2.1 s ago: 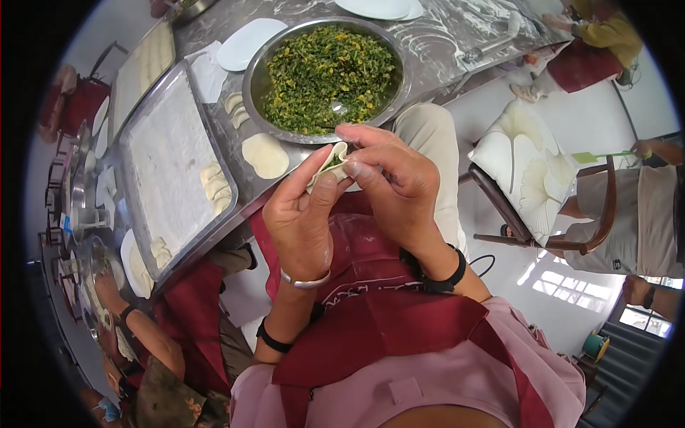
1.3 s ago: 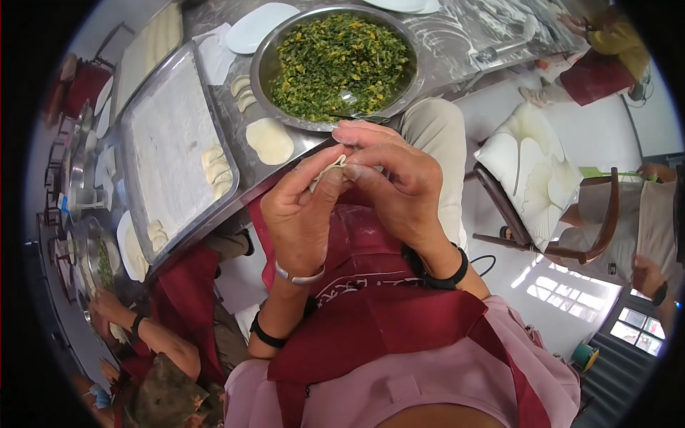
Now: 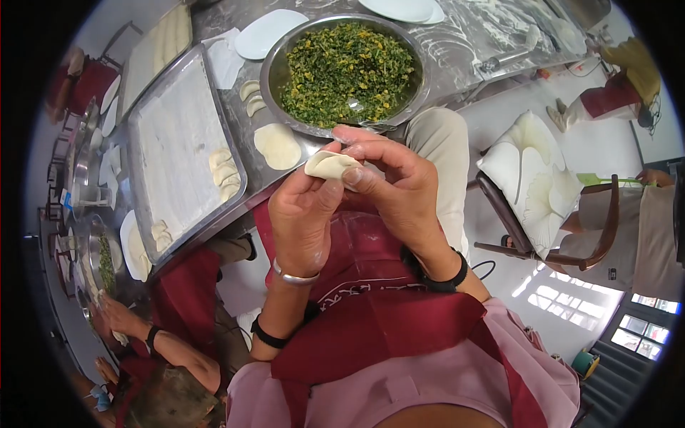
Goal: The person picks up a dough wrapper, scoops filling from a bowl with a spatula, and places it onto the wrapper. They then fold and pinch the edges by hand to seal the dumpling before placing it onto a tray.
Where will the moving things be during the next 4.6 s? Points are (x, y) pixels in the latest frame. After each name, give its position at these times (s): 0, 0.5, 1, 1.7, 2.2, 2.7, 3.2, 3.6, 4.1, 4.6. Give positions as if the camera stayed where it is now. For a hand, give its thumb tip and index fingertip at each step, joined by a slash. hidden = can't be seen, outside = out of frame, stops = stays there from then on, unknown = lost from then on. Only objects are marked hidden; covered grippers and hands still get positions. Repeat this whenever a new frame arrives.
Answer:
folded white dumpling: (331, 165) (337, 174) (333, 182) (335, 193) (336, 187) (348, 199) (341, 192) (334, 191) (331, 185) (331, 184)
left hand: (336, 177)/(334, 144) (344, 184)/(341, 148) (346, 189)/(344, 152) (347, 203)/(348, 159) (341, 197)/(331, 155) (346, 212)/(349, 170) (344, 206)/(338, 165) (339, 203)/(335, 168) (295, 185)/(328, 155) (306, 187)/(320, 149)
right hand: (348, 172)/(348, 157) (355, 177)/(355, 157) (343, 185)/(341, 172) (337, 196)/(336, 184) (338, 187)/(338, 173) (335, 208)/(323, 186) (328, 208)/(321, 188) (325, 203)/(315, 176) (326, 187)/(320, 153) (333, 189)/(335, 155)

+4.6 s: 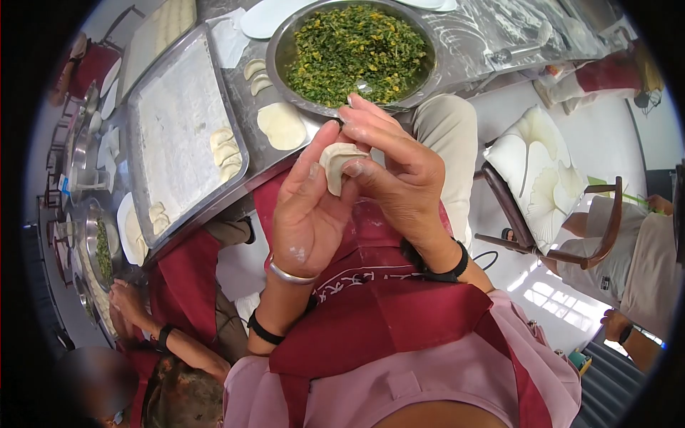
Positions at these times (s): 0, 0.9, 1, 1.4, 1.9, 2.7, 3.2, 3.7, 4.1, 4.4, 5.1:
folded white dumpling: (340, 164) (344, 172) (344, 172) (349, 193) (349, 171) (351, 185) (351, 192) (352, 198) (353, 207) (331, 181) (308, 157)
left hand: (314, 165)/(330, 127) (312, 165)/(344, 132) (303, 165)/(341, 137) (312, 170)/(350, 159) (308, 169)/(350, 150) (308, 169)/(351, 153) (310, 170)/(355, 165) (308, 173)/(359, 175) (309, 174)/(357, 170) (283, 167)/(333, 155) (257, 138)/(308, 124)
right hand: (343, 169)/(347, 132) (352, 168)/(351, 150) (351, 168)/(348, 152) (356, 187)/(346, 175) (349, 171)/(346, 159) (347, 179)/(344, 164) (344, 183)/(344, 170) (343, 188)/(339, 176) (334, 197)/(329, 182) (329, 198)/(321, 150) (311, 166)/(301, 126)

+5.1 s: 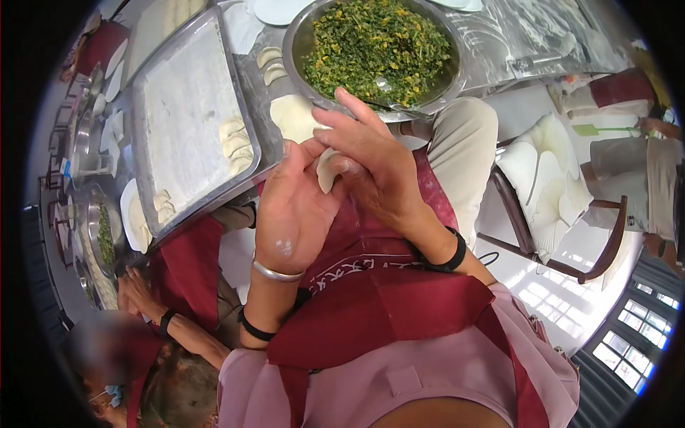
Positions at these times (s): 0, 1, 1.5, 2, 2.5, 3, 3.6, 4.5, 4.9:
folded white dumpling: (330, 168) (226, 109) stops
round dough wrapper: (295, 118) (295, 118) (295, 118) (295, 118) (286, 119) (288, 140) (295, 141) (306, 152) (315, 159)
flat metal filling spatula: (398, 109) (398, 109) (398, 109) (398, 109) (398, 109) (398, 109) (398, 109) (398, 109) (384, 106)
left hand: (276, 143)/(331, 131) (226, 111)/(229, 98) (226, 113)/(232, 103) (234, 104)/(236, 88) (289, 179)/(293, 172) (277, 155)/(294, 150) (279, 156)/(289, 151) (308, 150)/(318, 132) (332, 167)/(329, 142)
right hand: (330, 173)/(323, 134) (376, 175)/(365, 167) (375, 176)/(366, 169) (376, 181)/(369, 170) (297, 129)/(288, 105) (308, 161)/(289, 134) (296, 139)/(295, 137) (451, 124)/(450, 103) (412, 122)/(404, 106)

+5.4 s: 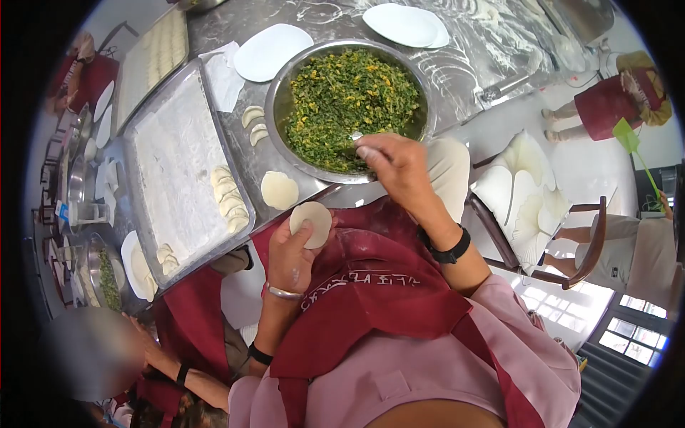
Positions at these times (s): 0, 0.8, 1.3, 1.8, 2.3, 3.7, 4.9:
round dough wrapper: (310, 225) (291, 214) (273, 179) (294, 141) (294, 147) (303, 162) (328, 157)
flat metal filling spatula: (359, 139) (358, 121) (345, 118) (327, 126) (335, 135) (337, 179) hidden
left hand: (311, 222)/(320, 209) (282, 211)/(293, 193) (257, 174)/(274, 157) (256, 130)/(288, 117) (258, 135)/(289, 122) (261, 151)/(300, 136) (322, 165)/(320, 138)
right hand: (364, 151)/(362, 142) (367, 111)/(364, 114) (372, 110)/(366, 109) (360, 131)/(355, 122) (382, 142)/(373, 132) (354, 187)/(349, 176) (343, 160)/(348, 134)

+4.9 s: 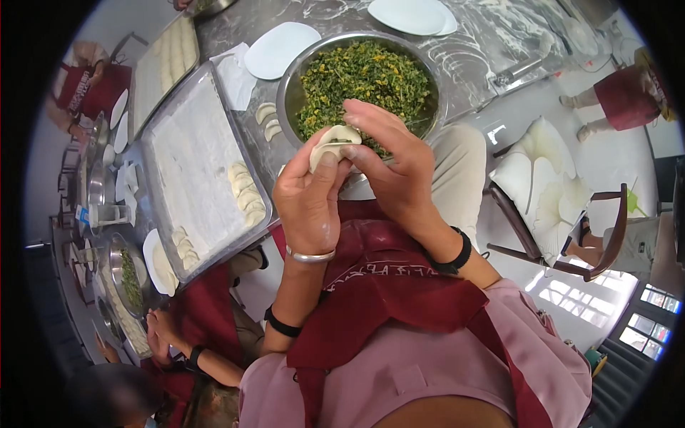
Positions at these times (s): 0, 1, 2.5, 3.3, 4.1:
round dough wrapper: (335, 146) (341, 151) (340, 172) (341, 159) (343, 169)
left hand: (328, 153)/(327, 128) (342, 157)/(337, 131) (346, 176)/(347, 146) (351, 164)/(340, 134) (346, 177)/(343, 137)
right hand: (349, 148)/(352, 122) (358, 152)/(360, 131) (360, 167)/(355, 155) (356, 160)/(356, 149) (350, 177)/(348, 167)

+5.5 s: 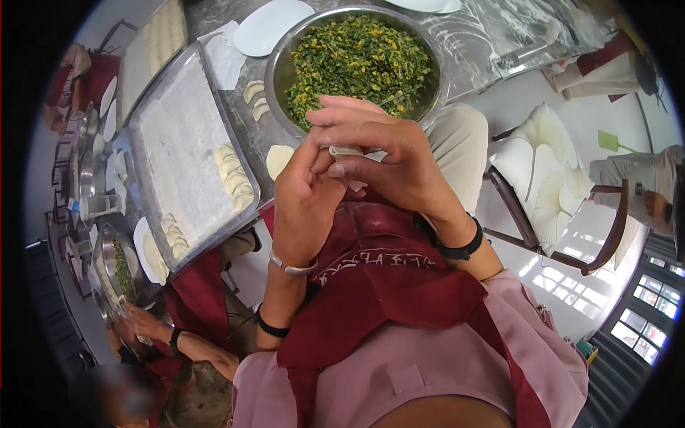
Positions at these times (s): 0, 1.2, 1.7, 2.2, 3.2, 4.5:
round dough wrapper: (347, 158) (329, 160) (332, 158) (332, 154) (337, 152) (343, 166)
left hand: (346, 168)/(340, 118) (338, 168)/(328, 128) (312, 156)/(331, 122) (312, 156)/(327, 119) (313, 159)/(327, 117) (298, 160)/(341, 129)
right hand: (340, 167)/(324, 141) (327, 168)/(313, 130) (329, 161)/(315, 113) (344, 147)/(344, 128) (344, 148)/(345, 122) (349, 156)/(345, 140)

